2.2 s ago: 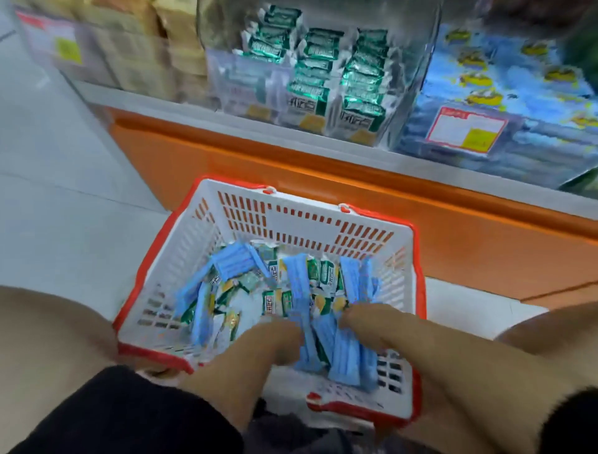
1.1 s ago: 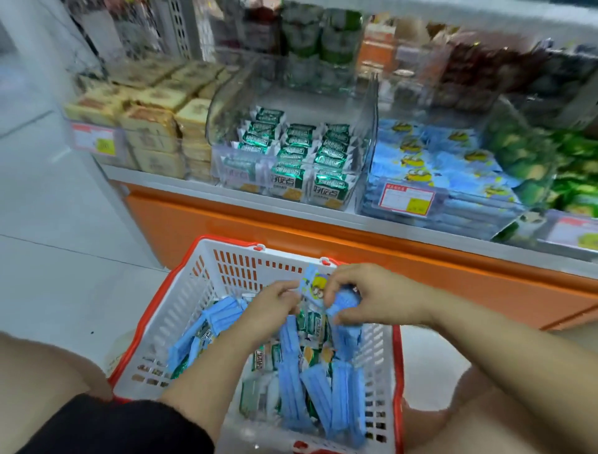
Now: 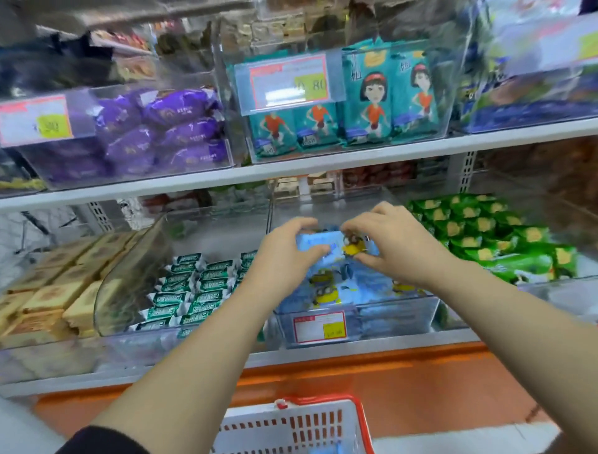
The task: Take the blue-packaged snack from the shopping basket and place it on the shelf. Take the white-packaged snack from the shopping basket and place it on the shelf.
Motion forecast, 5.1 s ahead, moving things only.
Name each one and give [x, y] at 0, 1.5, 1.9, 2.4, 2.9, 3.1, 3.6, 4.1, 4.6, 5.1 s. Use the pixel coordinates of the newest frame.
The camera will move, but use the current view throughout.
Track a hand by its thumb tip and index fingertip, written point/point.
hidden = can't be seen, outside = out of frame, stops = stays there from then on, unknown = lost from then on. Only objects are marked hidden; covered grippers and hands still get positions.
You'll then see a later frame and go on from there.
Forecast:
blue cartoon snack packet: [332, 247] [331, 264] stops
white and green biscuit packet: hidden hidden hidden outside outside outside outside [130, 404] [155, 276] [230, 243]
left hand: [329, 246]/[318, 221] [334, 235]/[347, 224] [213, 449]/[226, 433] outside outside outside outside [144, 397]/[130, 352] [115, 350]/[111, 299] [133, 353]/[130, 305]
right hand: [351, 259]/[339, 229] [345, 242]/[338, 235] [293, 432]/[284, 436] outside outside outside outside [172, 395]/[172, 368] [176, 277]/[177, 258] [247, 243]/[244, 238]

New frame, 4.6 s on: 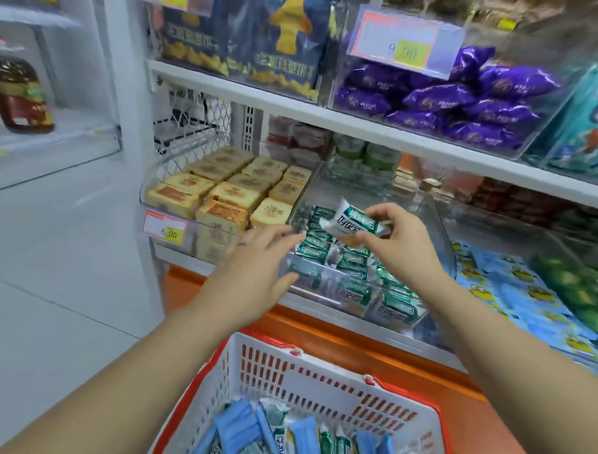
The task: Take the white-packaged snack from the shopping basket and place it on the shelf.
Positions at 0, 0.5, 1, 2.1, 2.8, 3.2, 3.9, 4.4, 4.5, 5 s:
white and green biscuit packet: hidden hidden hidden hidden hidden [340, 440] [330, 441] [340, 409] [353, 383] [411, 220]
left hand: [302, 272]/[309, 226] [289, 279]/[301, 236] [286, 278]/[297, 235] [285, 281]/[295, 235] [285, 281]/[295, 234] [279, 340]/[293, 302] [277, 397]/[292, 369] [302, 357]/[317, 340] [312, 331]/[326, 318] [360, 228]/[367, 228]
right hand: [356, 231]/[364, 215] [369, 222]/[368, 215] [358, 224]/[355, 225] [363, 225]/[355, 223] [360, 220]/[353, 211] [335, 363]/[327, 357] outside/[336, 445] [338, 424]/[331, 403] [349, 398]/[342, 376] [398, 228]/[403, 211]

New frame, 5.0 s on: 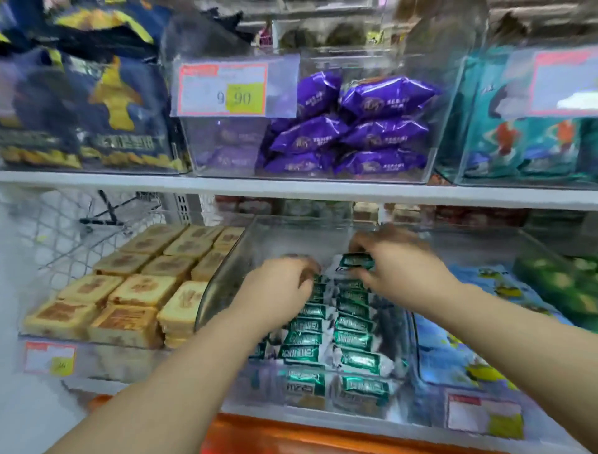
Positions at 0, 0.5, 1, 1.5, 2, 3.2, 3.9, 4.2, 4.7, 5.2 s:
white and green biscuit packet: [355, 263] [343, 255] [344, 268] [346, 268] stops
white and green biscuit packet: hidden hidden hidden hidden hidden outside outside outside outside [305, 316]
left hand: [308, 280]/[318, 277] [333, 266]/[330, 251] [342, 268]/[337, 263] [344, 268]/[338, 259] [335, 259]/[336, 262] outside outside outside outside [308, 318]/[288, 288]
right hand: [349, 271]/[351, 249] [357, 241]/[354, 244] [354, 264]/[351, 268] [353, 267]/[348, 262] [368, 252]/[364, 264] outside outside outside outside [380, 317]/[374, 315]

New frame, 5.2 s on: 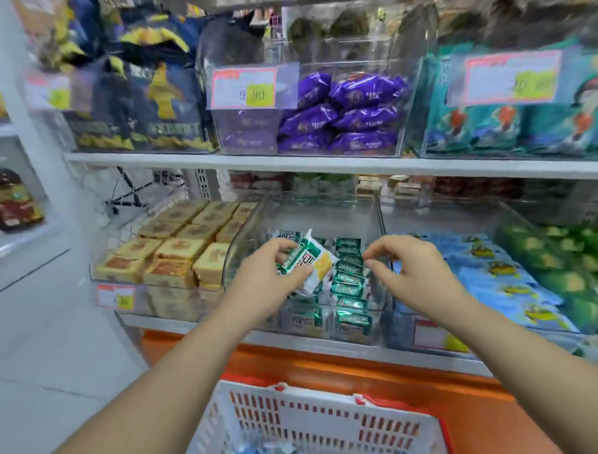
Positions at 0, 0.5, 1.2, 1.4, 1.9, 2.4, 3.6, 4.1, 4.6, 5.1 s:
white and green biscuit packet: [307, 263] [341, 210] [353, 231] [355, 231] [348, 227] stops
white and green biscuit packet: hidden hidden hidden hidden hidden outside outside [320, 431] [309, 332] [323, 212]
left hand: [310, 265]/[295, 245] [341, 213]/[341, 197] [348, 229]/[351, 232] [349, 227]/[352, 229] [308, 282]/[321, 276] outside outside [317, 442]/[314, 434] [304, 343]/[305, 315] [288, 233]/[293, 222]
right hand: [368, 266]/[363, 264] [373, 214]/[369, 220] [378, 210]/[369, 222] [375, 213]/[368, 221] [359, 268]/[352, 265] outside outside outside/[317, 395] [314, 328]/[307, 306] [327, 210]/[323, 200]

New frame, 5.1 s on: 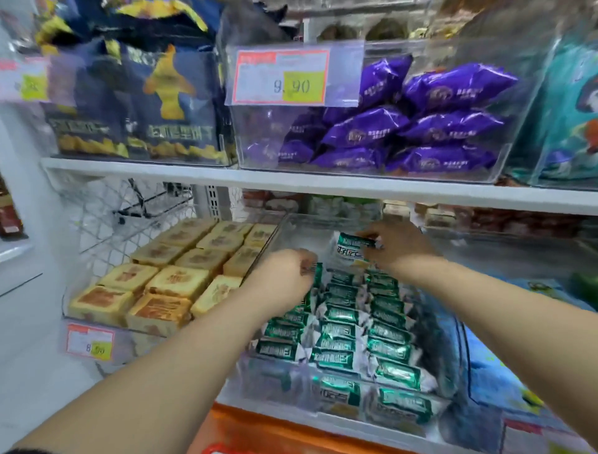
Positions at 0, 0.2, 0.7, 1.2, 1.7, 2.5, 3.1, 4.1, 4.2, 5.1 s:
white and green biscuit packet: [353, 250] [344, 236] [341, 241] [349, 259] [347, 260] [343, 264] stops
left hand: [311, 274]/[316, 258] [323, 260]/[328, 243] [329, 267]/[335, 259] [328, 272]/[336, 264] [326, 269]/[332, 267] [320, 275]/[333, 260] outside outside outside outside
right hand: [359, 247]/[353, 234] [351, 237]/[348, 231] [348, 241]/[349, 238] [353, 257]/[358, 253] [367, 253]/[364, 259] [356, 259]/[339, 257] outside outside outside outside

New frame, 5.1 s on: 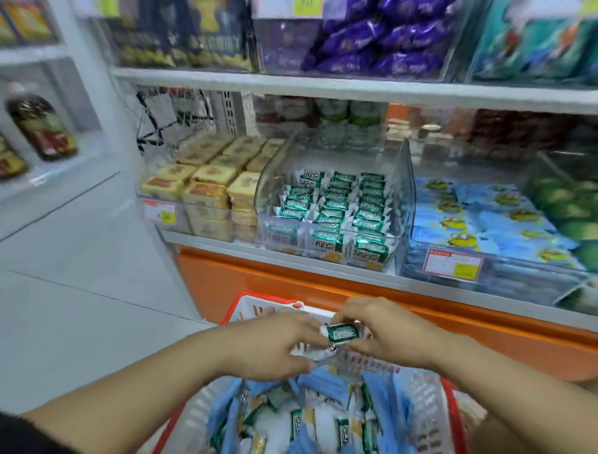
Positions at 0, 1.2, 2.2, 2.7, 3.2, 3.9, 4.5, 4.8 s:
white and green biscuit packet: [340, 335] [337, 145] [342, 160] [342, 164] [342, 162] [339, 167] [342, 144] [342, 144]
left hand: [319, 361]/[337, 340] [345, 178]/[352, 165] [341, 181]/[340, 169] [324, 175]/[324, 162] [315, 176]/[318, 178] [302, 175]/[320, 172] [293, 174]/[313, 168] [292, 220]/[317, 203]
right hand: [341, 347]/[331, 329] [348, 147]/[347, 135] [360, 156]/[340, 149] [358, 165]/[337, 166] [362, 166]/[351, 169] [360, 177]/[348, 179] [361, 163]/[334, 162] [341, 220]/[326, 215]

